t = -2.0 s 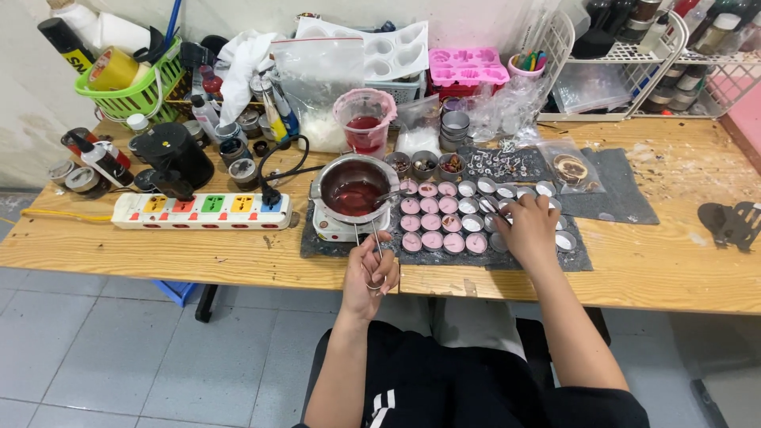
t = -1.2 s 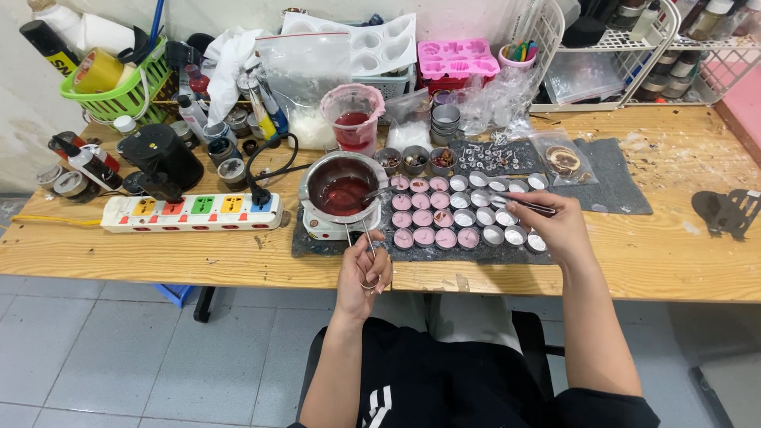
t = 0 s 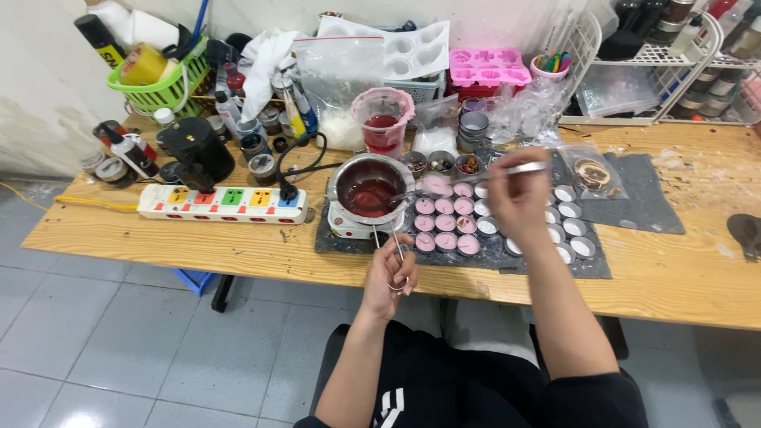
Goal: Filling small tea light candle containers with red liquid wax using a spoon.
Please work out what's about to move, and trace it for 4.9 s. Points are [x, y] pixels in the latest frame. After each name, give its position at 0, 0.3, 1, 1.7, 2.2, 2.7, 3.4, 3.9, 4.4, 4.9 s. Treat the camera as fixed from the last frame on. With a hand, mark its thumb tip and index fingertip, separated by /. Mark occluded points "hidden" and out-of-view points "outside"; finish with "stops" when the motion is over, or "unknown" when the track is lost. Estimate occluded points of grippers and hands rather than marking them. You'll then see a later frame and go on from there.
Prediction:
metal tweezers: [509, 171] [516, 189] [526, 217] [514, 222] stops
metal spoon: [407, 195] [407, 195] [407, 195] [407, 195] [404, 186] [396, 175] [400, 181] [390, 182] [388, 188] [388, 179]
pink wax tea light: [436, 184] [374, 206] [358, 202] [358, 202] [358, 202] [358, 202] [362, 192] hidden hidden hidden
left hand: [389, 241]/[411, 244] [391, 243]/[413, 245] [397, 238]/[420, 242] [396, 238]/[422, 242] [396, 240]/[420, 245] [397, 240]/[422, 245] [400, 240]/[425, 244] [401, 240]/[427, 244] [396, 237]/[422, 241] [390, 224]/[413, 223]
right hand: [492, 170]/[508, 161] [381, 201]/[381, 187] [520, 209]/[530, 208] [427, 203]/[432, 180] [416, 168]/[412, 169] [423, 169]/[417, 171] [420, 188]/[417, 183] [407, 201]/[401, 188] [409, 203]/[403, 193] [407, 196]/[400, 187]

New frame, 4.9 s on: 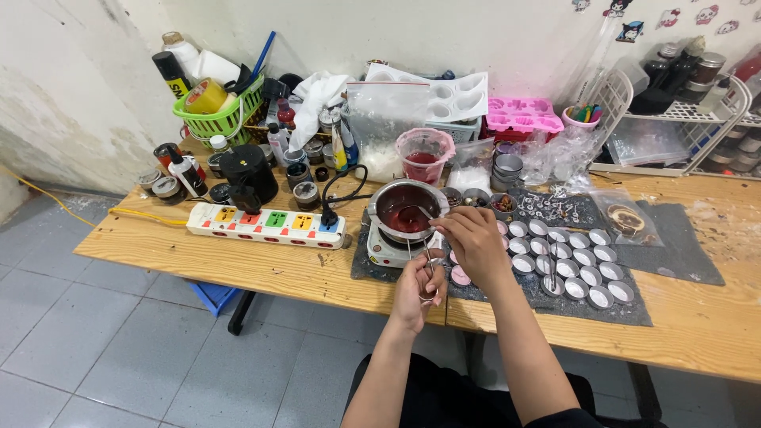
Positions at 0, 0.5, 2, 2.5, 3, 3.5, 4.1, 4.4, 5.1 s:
right hand: [440, 231]/[435, 222] [440, 225]/[435, 218] [453, 226]/[448, 221] [447, 228]/[441, 222] [440, 231]/[435, 221] [441, 231]/[436, 222] [441, 234]/[436, 225] [455, 229]/[451, 225] [458, 222]/[453, 216]

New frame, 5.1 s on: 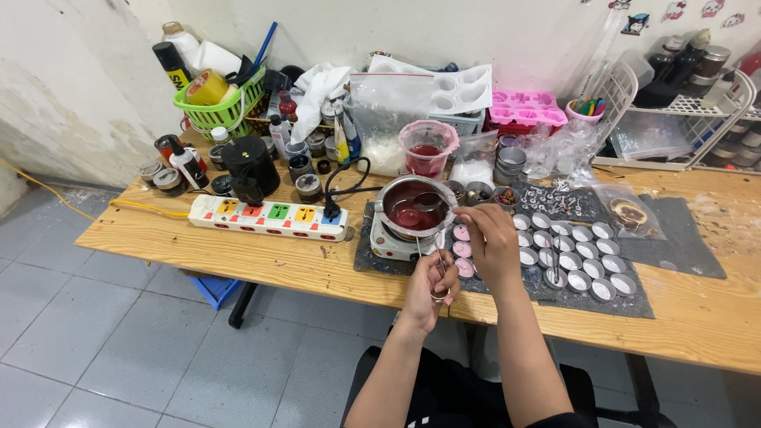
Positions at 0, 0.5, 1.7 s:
metal spoon: [440, 206] [423, 216] [441, 213]
right hand: [464, 217]/[459, 211] [433, 225]/[430, 215] [457, 229]/[452, 221]

